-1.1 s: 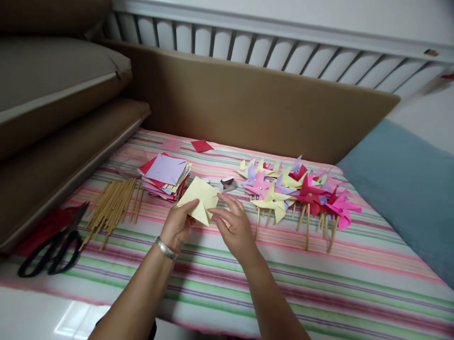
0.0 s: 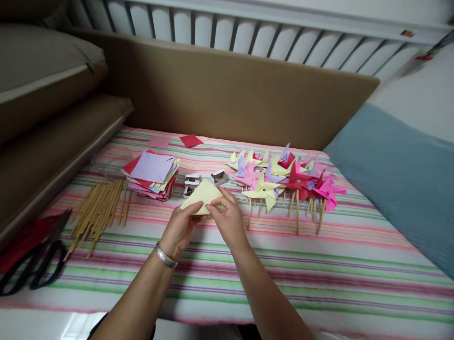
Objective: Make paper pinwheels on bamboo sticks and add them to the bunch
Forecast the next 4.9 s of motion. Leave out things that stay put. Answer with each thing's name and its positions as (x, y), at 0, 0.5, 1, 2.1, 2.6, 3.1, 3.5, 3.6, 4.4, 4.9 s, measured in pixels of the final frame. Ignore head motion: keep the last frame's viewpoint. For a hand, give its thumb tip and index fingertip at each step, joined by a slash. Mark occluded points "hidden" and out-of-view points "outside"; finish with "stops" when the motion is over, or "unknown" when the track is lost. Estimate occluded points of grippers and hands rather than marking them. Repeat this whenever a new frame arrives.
pale yellow pinwheel paper: (203, 196) (203, 198) (212, 208) (189, 199) (201, 202) (201, 203) (212, 218) (213, 219) (210, 205) (190, 199)
left hand: (205, 203)/(205, 198) (206, 205)/(202, 196) (214, 211)/(210, 202) (191, 198)/(191, 193) (207, 208)/(206, 205) (206, 211)/(206, 207) (213, 224)/(213, 224) (214, 224)/(213, 225) (212, 206)/(211, 204) (189, 198)/(188, 196)
right hand: (209, 205)/(210, 207) (213, 205)/(220, 185) (214, 212)/(214, 194) (206, 215)/(199, 215) (207, 209)/(207, 211) (209, 210)/(208, 204) (213, 222)/(210, 193) (214, 222)/(209, 195) (210, 204)/(217, 188) (211, 215)/(199, 203)

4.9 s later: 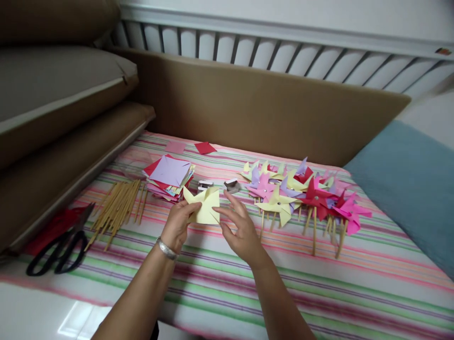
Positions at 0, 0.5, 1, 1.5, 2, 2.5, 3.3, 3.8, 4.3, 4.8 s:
pale yellow pinwheel paper: (204, 204) (211, 207) (213, 215) (214, 215) (223, 229) (227, 220) (205, 205) (208, 209) (212, 213) (215, 215)
left hand: (204, 203)/(203, 201) (214, 208)/(212, 205) (221, 215)/(222, 213) (221, 217)/(222, 216) (224, 234)/(221, 236) (228, 218)/(224, 207) (207, 203)/(204, 204) (215, 210)/(214, 207) (220, 214)/(220, 210) (222, 215)/(223, 211)
right hand: (225, 223)/(214, 210) (222, 218)/(217, 219) (220, 217)/(219, 218) (221, 216)/(220, 218) (228, 230)/(219, 208) (231, 216)/(232, 199) (229, 218)/(221, 213) (222, 220)/(216, 221) (221, 217)/(220, 219) (224, 217)/(224, 220)

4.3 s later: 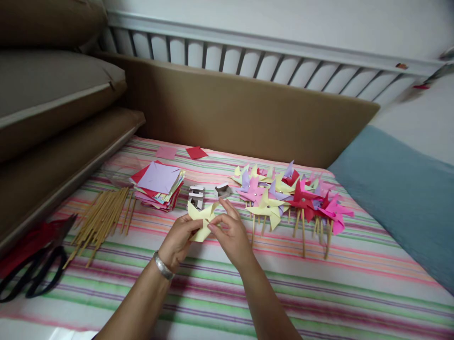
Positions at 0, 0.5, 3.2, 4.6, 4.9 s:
pale yellow pinwheel paper: (202, 220) (205, 222) (174, 207) (192, 211) (192, 211)
left hand: (210, 221)/(210, 216) (212, 222)/(214, 217) (177, 209)/(180, 200) (195, 213)/(194, 208) (194, 212)/(193, 207)
right hand: (211, 224)/(210, 226) (215, 224)/(214, 227) (200, 198)/(201, 199) (233, 235)/(226, 237) (235, 244)/(228, 242)

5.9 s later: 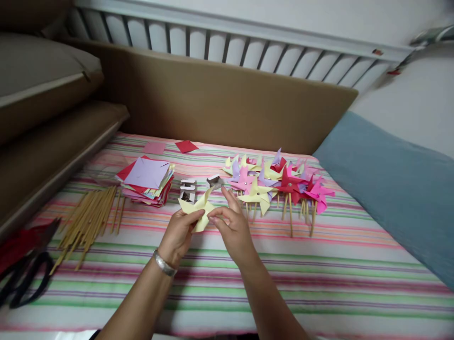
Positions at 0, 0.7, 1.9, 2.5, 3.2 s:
pale yellow pinwheel paper: (200, 210) (202, 212) (203, 213) (207, 216) (207, 218)
left hand: (207, 210)/(206, 204) (209, 211)/(208, 211) (210, 212)/(211, 210) (215, 217)/(214, 213) (214, 216)/(213, 214)

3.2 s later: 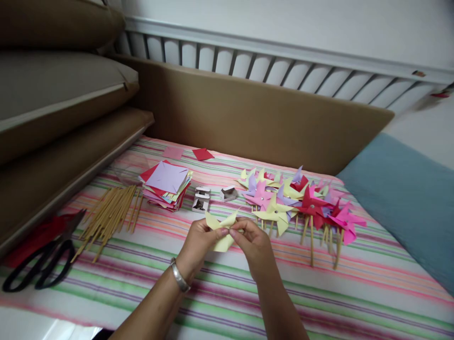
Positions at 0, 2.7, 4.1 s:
pale yellow pinwheel paper: (223, 230) (147, 210) (236, 241)
bamboo stick: (137, 213) (183, 256) (236, 223)
left hand: (231, 229)/(230, 227) (159, 223)/(164, 211) (229, 237)/(233, 237)
right hand: (230, 228)/(232, 230) (187, 255)/(193, 258) (236, 227)/(234, 227)

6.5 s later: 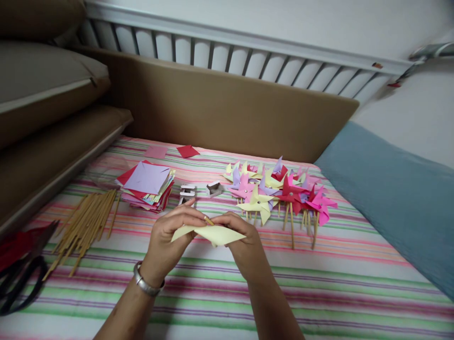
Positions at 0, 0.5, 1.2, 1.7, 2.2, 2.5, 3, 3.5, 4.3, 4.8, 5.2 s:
pale yellow pinwheel paper: (212, 234) (213, 232) (212, 231) (211, 230) (194, 227) (193, 227) (191, 226) (189, 206) (273, 197) stops
bamboo stick: (209, 221) (209, 222) (207, 221) hidden hidden hidden hidden (214, 226) (273, 224) (275, 220) (275, 220)
left hand: (203, 228)/(209, 227) (205, 228)/(208, 227) (205, 227)/(205, 227) (204, 226)/(204, 228) (196, 226)/(196, 226) (195, 226)/(195, 227) (197, 224)/(197, 227) (191, 209)/(185, 202) unknown
right hand: (216, 230)/(209, 224) (217, 230)/(208, 223) (215, 227)/(207, 223) (215, 227)/(207, 223) (213, 227)/(208, 227) (213, 226)/(207, 222) (215, 228)/(207, 222) (219, 230)/(213, 225) (279, 238)/(277, 235) (283, 234)/(283, 230) (279, 234)/(279, 230)

